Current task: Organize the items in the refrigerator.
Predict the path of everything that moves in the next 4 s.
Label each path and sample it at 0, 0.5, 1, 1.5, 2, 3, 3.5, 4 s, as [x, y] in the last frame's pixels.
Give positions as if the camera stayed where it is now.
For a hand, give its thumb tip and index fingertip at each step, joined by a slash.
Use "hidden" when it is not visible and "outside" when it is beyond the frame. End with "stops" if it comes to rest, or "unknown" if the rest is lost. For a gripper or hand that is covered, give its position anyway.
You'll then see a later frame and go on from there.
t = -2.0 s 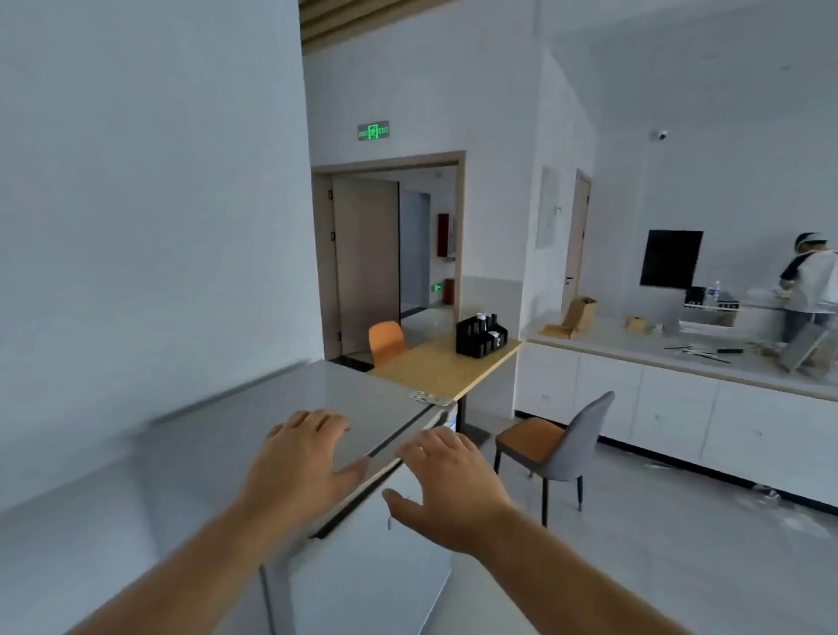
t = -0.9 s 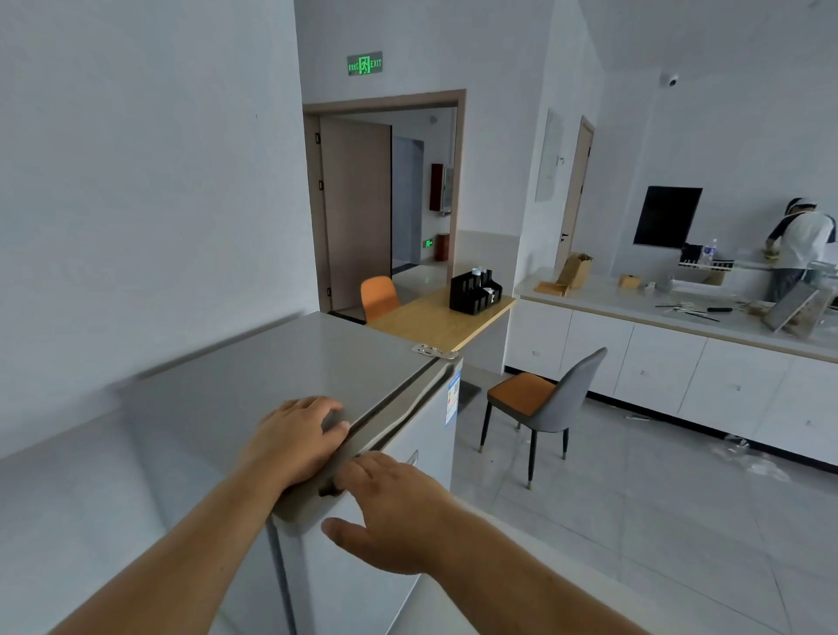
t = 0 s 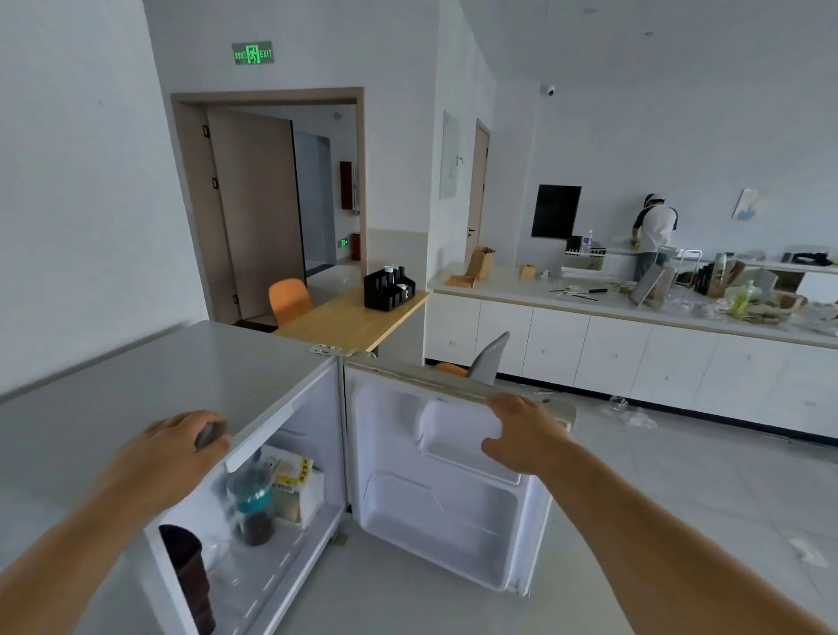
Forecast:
mini refrigerator door: [445, 478] [455, 473] [452, 458] stops
clear plastic cup: [250, 482] [250, 482] [250, 482] [250, 482] [250, 482] [256, 482] [266, 533] [264, 516]
left hand: [224, 436]/[218, 422] [223, 464]/[215, 427] [291, 542]/[278, 520] [299, 528]/[301, 527] [294, 499]/[292, 495] [241, 521]/[242, 523] [256, 563]/[266, 564] [225, 598]/[245, 586]
right hand: [483, 437]/[488, 396] [480, 443]/[485, 404] [424, 478]/[420, 443] [319, 521]/[319, 499] [307, 476]/[304, 477] [253, 519]/[263, 461] [266, 579]/[278, 513] [211, 591]/[238, 551]

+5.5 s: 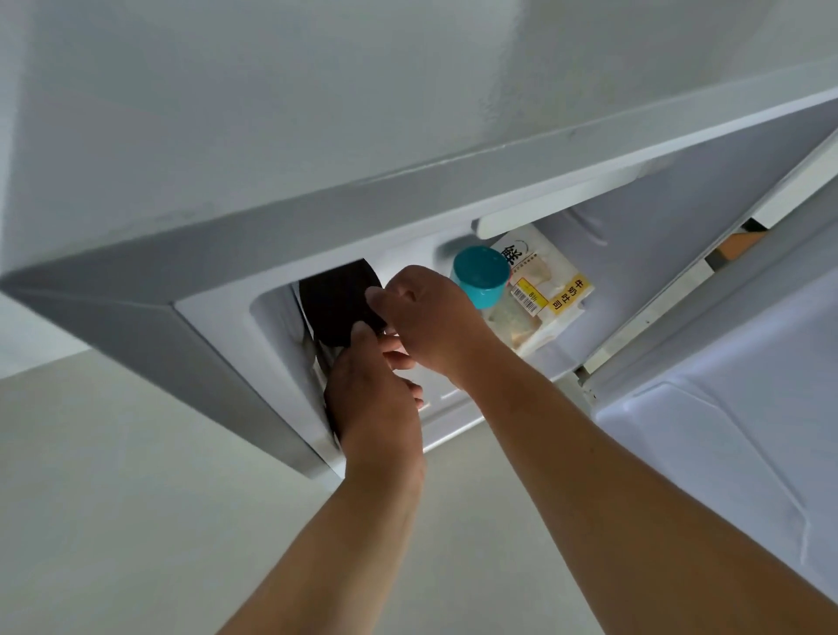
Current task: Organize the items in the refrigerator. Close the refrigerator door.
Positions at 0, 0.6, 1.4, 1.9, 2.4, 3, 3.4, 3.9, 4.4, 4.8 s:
clear plastic cup: [499, 350] [499, 350] [499, 350] [499, 350] [499, 350] [500, 354] [510, 404] outside [213, 574] [233, 548]
dark brown lidded container: [343, 309] [407, 329] [406, 323] [433, 333] stops
dark brown lidded container: [364, 377] [364, 377] [364, 377] [346, 350] [386, 341] [378, 357] stops
left hand: [355, 328]/[401, 338] [432, 354]/[459, 361] [443, 406]/[399, 361] [404, 418]/[366, 390] [416, 381]/[422, 379] [467, 342]/[467, 349] [485, 365]/[469, 376] [410, 629]/[396, 598] [228, 519]/[243, 524] [247, 501]/[247, 519]
right hand: [372, 288]/[386, 306] [436, 319]/[442, 345] [432, 387]/[408, 343] [386, 381]/[360, 338] [411, 384]/[382, 339] [515, 326]/[507, 362] [516, 367]/[507, 391] [437, 626]/[455, 580] [255, 514]/[324, 501] [274, 507]/[334, 495]

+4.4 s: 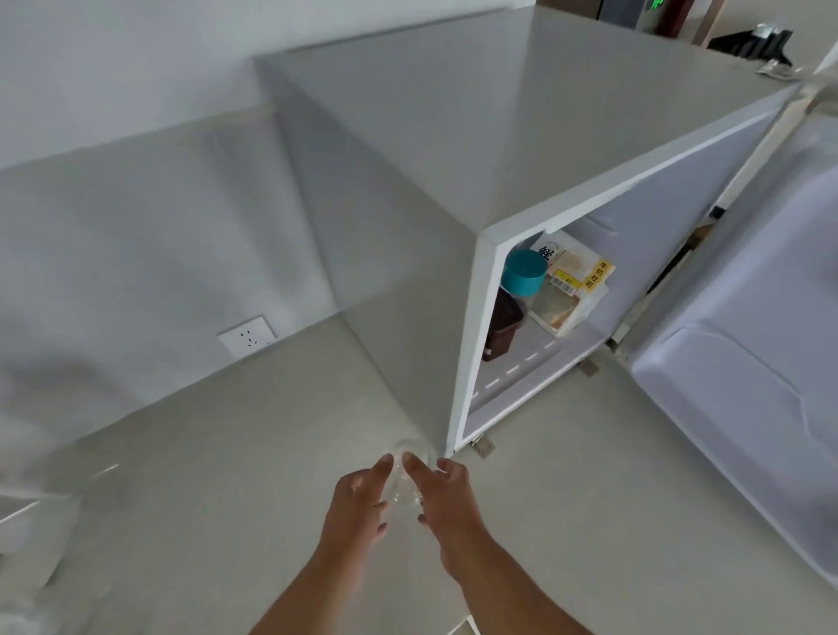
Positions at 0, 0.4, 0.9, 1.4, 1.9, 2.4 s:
mini refrigerator door: [759, 340] [759, 340] [759, 340] [759, 340] [758, 398] [557, 339]
clear plastic cup: [405, 477] [400, 472] [431, 501] hidden hidden hidden
left hand: [387, 458]/[385, 474] [387, 454]/[378, 478] [596, 459]/[568, 450] outside/[831, 103] [705, 161]/[660, 128] [698, 119]/[666, 117]
right hand: [405, 453]/[435, 456] [409, 456]/[440, 455] [599, 446]/[612, 430] outside outside [683, 279]/[659, 189]

